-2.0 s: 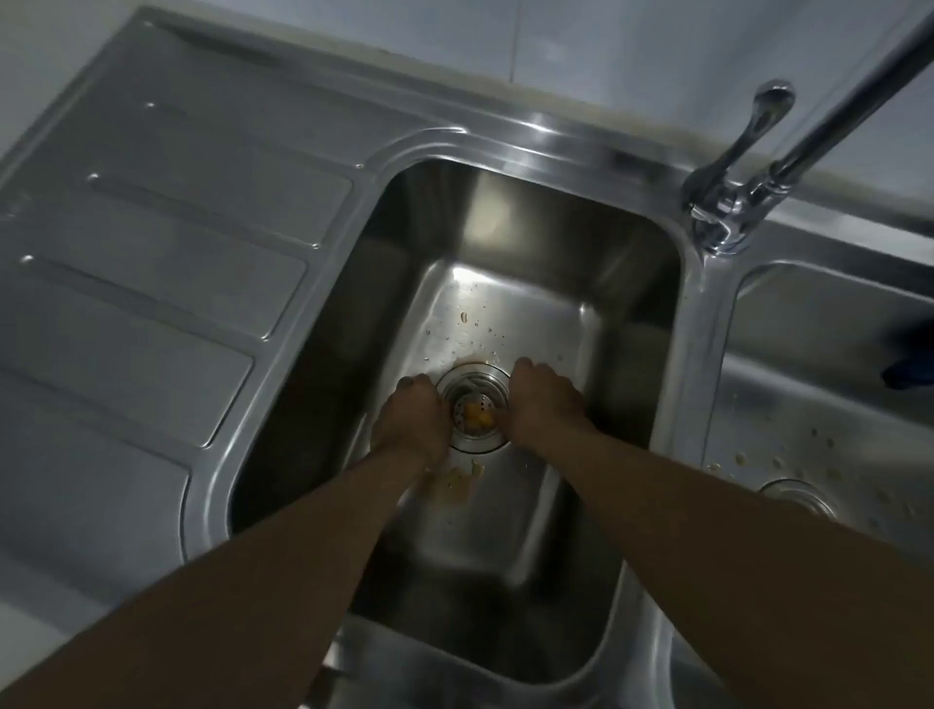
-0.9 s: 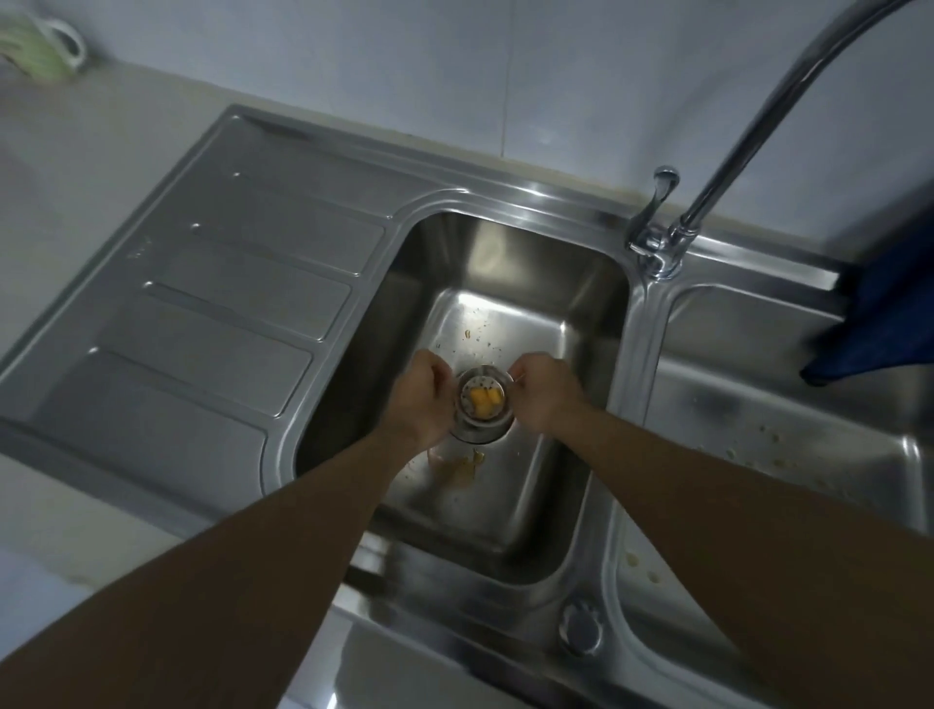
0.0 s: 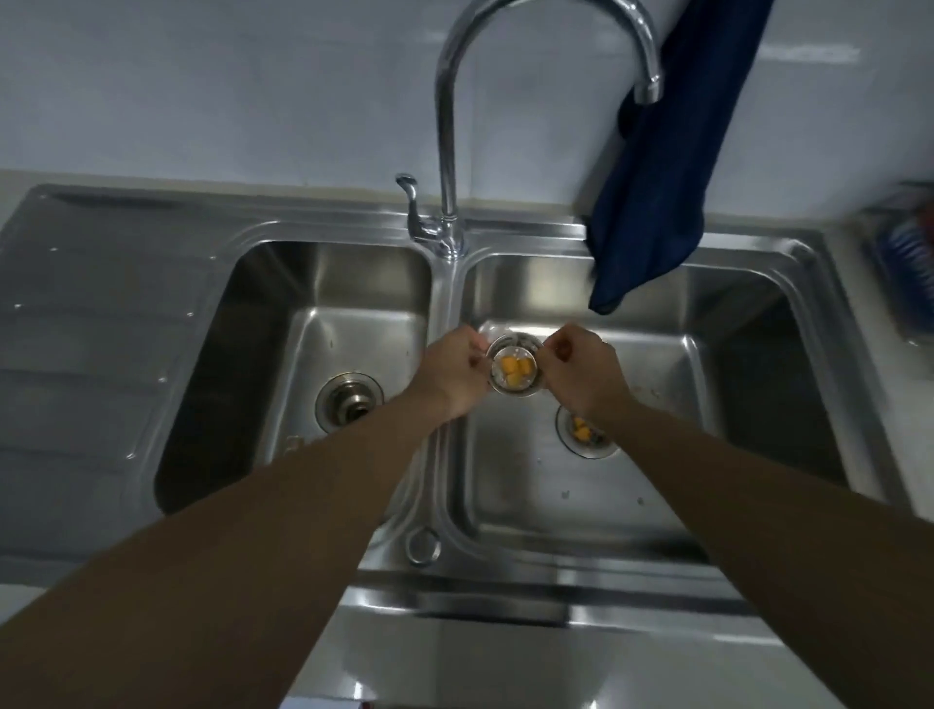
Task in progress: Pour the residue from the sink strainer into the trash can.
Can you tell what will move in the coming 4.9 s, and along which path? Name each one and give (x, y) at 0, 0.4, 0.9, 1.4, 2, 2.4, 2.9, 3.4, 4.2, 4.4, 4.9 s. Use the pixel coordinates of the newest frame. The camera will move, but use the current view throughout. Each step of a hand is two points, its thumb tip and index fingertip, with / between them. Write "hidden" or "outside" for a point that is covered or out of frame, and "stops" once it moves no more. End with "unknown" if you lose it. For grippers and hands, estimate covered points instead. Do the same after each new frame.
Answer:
metal sink strainer basket: (515, 365) (556, 444) (551, 480) stops
metal sink strainer basket: (587, 430) (587, 430) (587, 430) (587, 430) (586, 428) (595, 429) (620, 486) (621, 492) stops
left hand: (485, 363)/(489, 356) (536, 436)/(538, 430) (536, 458)/(535, 457) (574, 413)/(565, 410) (568, 404)/(566, 402) (574, 404)/(582, 400) (607, 462)/(614, 457) (609, 461)/(614, 453) (653, 263)/(638, 231) (680, 157)/(663, 127) outside
right hand: (540, 349)/(542, 354) (587, 438)/(586, 441) (584, 474)/(586, 483) (614, 432)/(624, 427) (615, 420)/(619, 426) (625, 417)/(630, 422) (650, 474)/(650, 467) (649, 481)/(654, 467) (700, 301)/(726, 270) (738, 207)/(758, 183) outside

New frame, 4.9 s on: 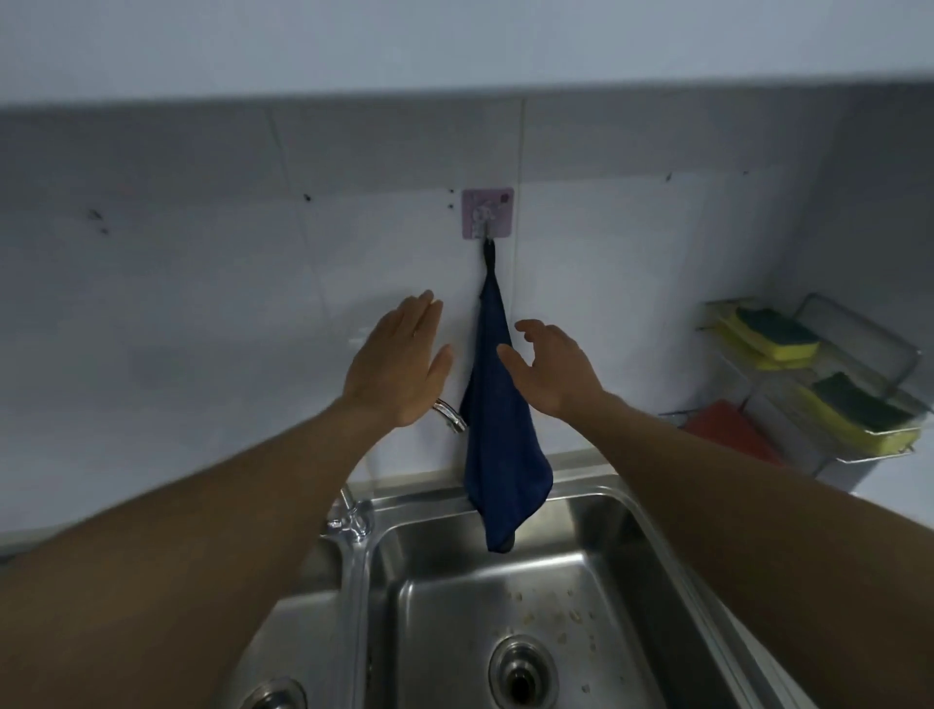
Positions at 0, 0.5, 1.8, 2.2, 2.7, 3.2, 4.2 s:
thin red stick: (792, 533) (792, 533) (792, 533) (791, 522) (779, 518) (800, 549) (591, 654)
left hand: (445, 343)/(431, 296) (462, 322)/(449, 276) (759, 523)/(741, 481) (766, 542)/(751, 501) (758, 549)/(746, 511) (741, 539)/(727, 507) outside/(499, 704)
right hand: (502, 346)/(520, 324) (521, 321)/(539, 300) (822, 547)/(821, 524) (819, 551)/(801, 530) (826, 554)/(801, 537) (839, 592)/(851, 597) (610, 702)/outside

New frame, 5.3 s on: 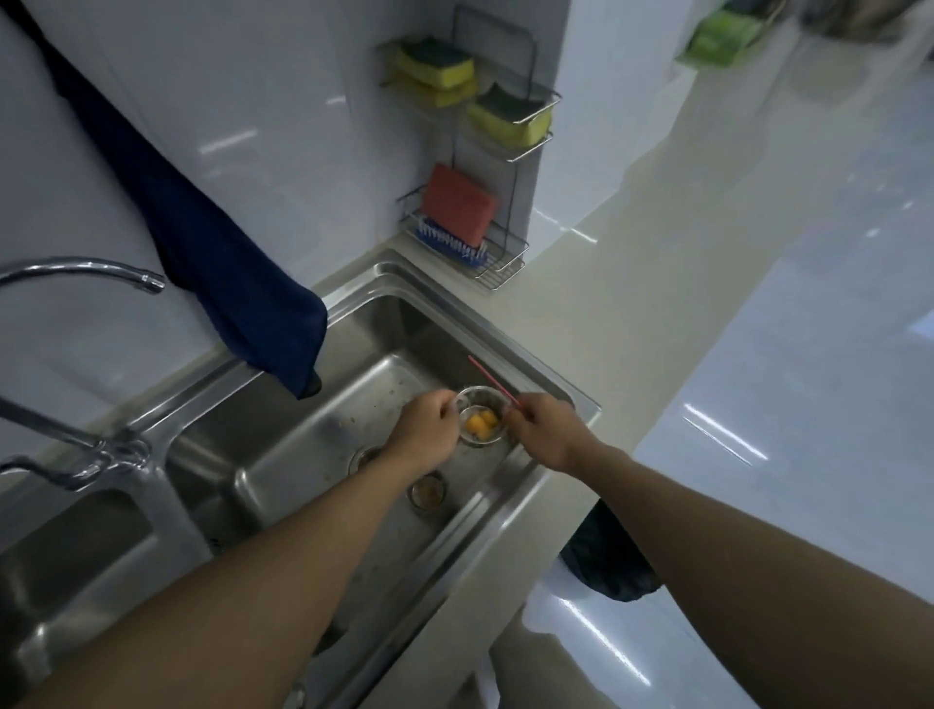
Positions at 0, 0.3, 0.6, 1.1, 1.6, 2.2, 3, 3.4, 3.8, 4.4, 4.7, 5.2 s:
metal sink strainer basket: (480, 417) (593, 428) (708, 444) (818, 483) (716, 520) (659, 537) (655, 548) (654, 553) stops
thin red stick: (495, 380) (595, 384) (694, 403) (782, 446) (714, 517) (659, 558) (661, 560) (659, 567) (666, 568) (664, 568) (659, 566) (655, 570)
left hand: (452, 403)/(459, 417) (552, 399)/(552, 422) (649, 417)/(640, 403) (740, 461)/(747, 486) (666, 502)/(670, 524) (627, 522)/(627, 541) (622, 535)/(628, 552) (624, 541)/(625, 558) stops
right hand: (503, 407)/(511, 429) (607, 417)/(612, 447) (703, 439)/(702, 465) (790, 482)/(801, 507) (738, 531)/(737, 572) (672, 559)/(670, 570) (667, 557)/(660, 565) (665, 562)/(657, 567) (672, 562)/(668, 564) (670, 562)/(665, 567) (664, 560)/(659, 569) (662, 563)/(657, 573)

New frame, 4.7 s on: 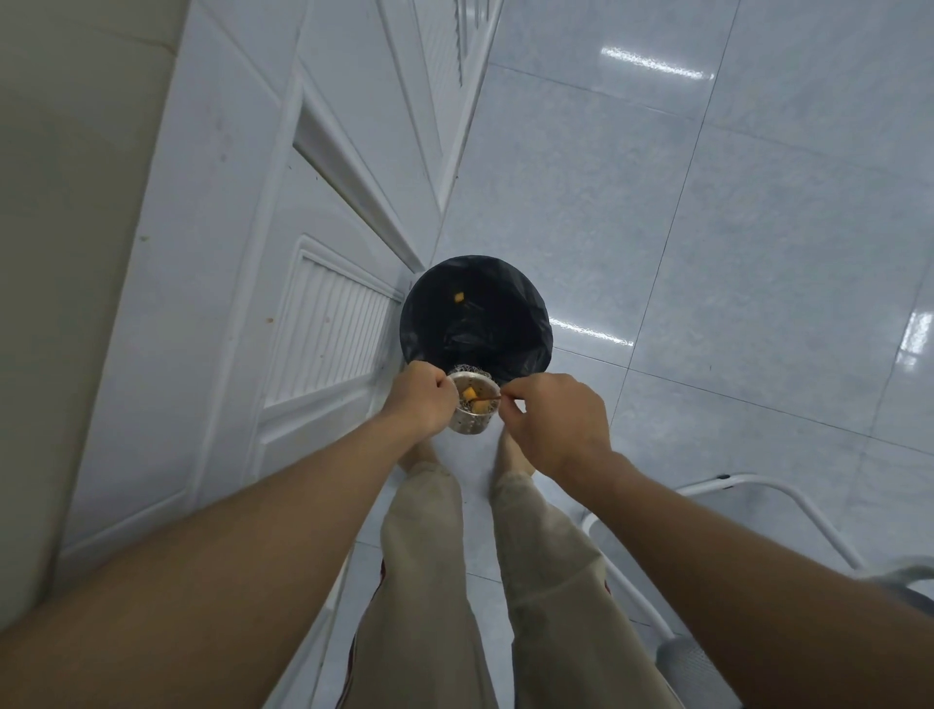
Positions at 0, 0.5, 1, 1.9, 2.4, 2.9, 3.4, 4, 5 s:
metal sink strainer basket: (471, 402) (470, 409) (471, 410) (470, 413) (472, 417) (471, 413) (475, 405) (465, 390) (401, 122)
thin red stick: (498, 396) (494, 404) (497, 413) (498, 395) (499, 416) (503, 382) (508, 388) (509, 393) (438, 1)
left hand: (440, 385)/(447, 410) (436, 388)/(441, 413) (444, 390)/(446, 414) (438, 398)/(442, 416) (441, 401)/(448, 421) (438, 396)/(444, 414) (441, 392)/(450, 415) (436, 368)/(446, 383) (305, 94)/(322, 115)
right hand: (500, 388)/(502, 397) (501, 391)/(502, 402) (491, 401)/(498, 409) (508, 393)/(509, 401) (498, 406)/(499, 411) (520, 383)/(515, 392) (521, 388)/(520, 392) (534, 398)/(533, 407) (496, 84)/(498, 142)

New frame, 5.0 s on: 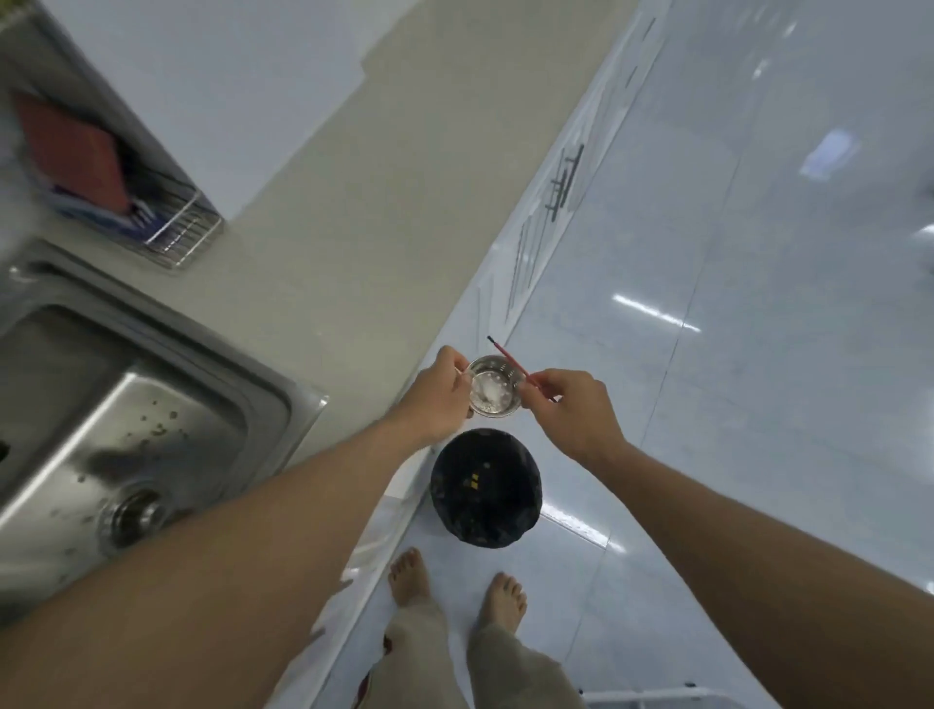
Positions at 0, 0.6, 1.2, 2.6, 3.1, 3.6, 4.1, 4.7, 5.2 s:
metal sink strainer basket: (493, 386) (238, 389) (45, 571) (58, 632) hidden hidden hidden hidden hidden
metal sink strainer basket: (178, 519) (178, 519) (178, 519) (132, 496) (256, 410) (471, 409) (513, 468) (497, 504) (478, 513)
thin red stick: (511, 360) (256, 335) (82, 467) (109, 452) (244, 330) (510, 329) (534, 412) (527, 470) (501, 518)
left hand: (464, 370)/(467, 376) (218, 374)/(216, 382) (17, 580)/(25, 580) (60, 513)/(84, 536) (213, 392)/(225, 403) (431, 384)/(434, 398) (487, 435)/(485, 449) (480, 477)/(481, 487) (463, 486)/(465, 500)
right hand: (523, 384)/(522, 396) (289, 371)/(292, 384) (107, 494)/(127, 498) (152, 466)/(166, 473) (270, 354)/(298, 393) (511, 352)/(520, 360) (536, 443)/(537, 462) (528, 487)/(538, 476) (519, 519)/(510, 522)

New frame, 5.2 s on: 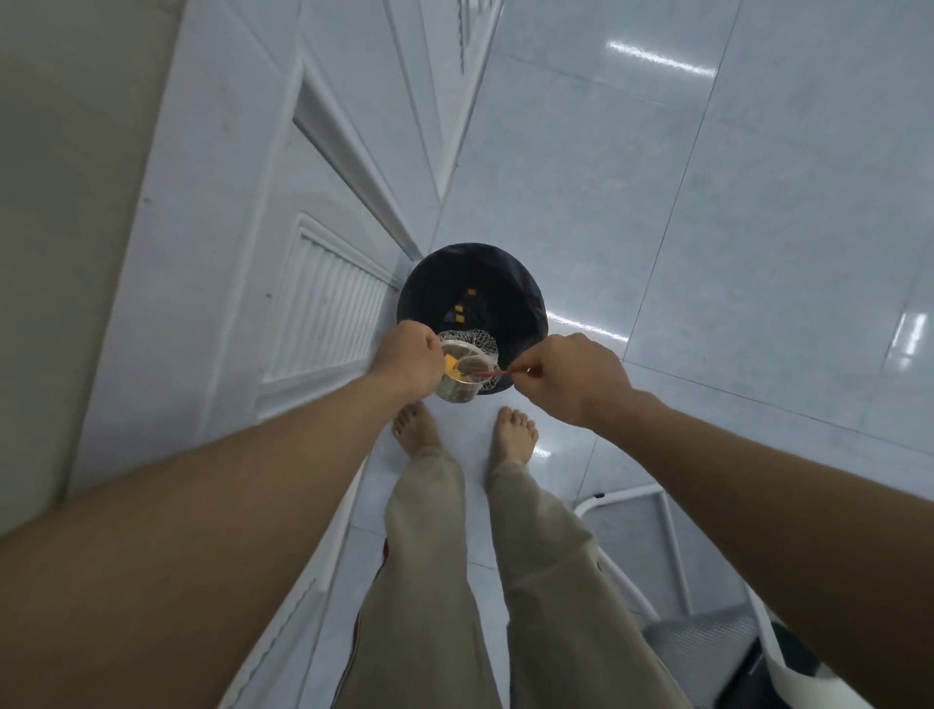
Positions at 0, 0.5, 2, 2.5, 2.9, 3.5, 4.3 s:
metal sink strainer basket: (460, 370) (465, 384) stops
thin red stick: (495, 373) (481, 362) (482, 382) (473, 381) (479, 373) (476, 375) (484, 369)
left hand: (430, 337)/(438, 354) (433, 354)/(444, 377) (436, 363)/(444, 389) (428, 368)/(437, 391) (423, 367)/(431, 389) (426, 368)/(434, 389) (434, 364)/(438, 385)
right hand: (522, 369)/(508, 375) (505, 361)/(501, 381) (481, 383)/(503, 391) (487, 373)/(505, 385) (495, 369)/(502, 382) (492, 366)/(504, 380) (505, 362)/(513, 379)

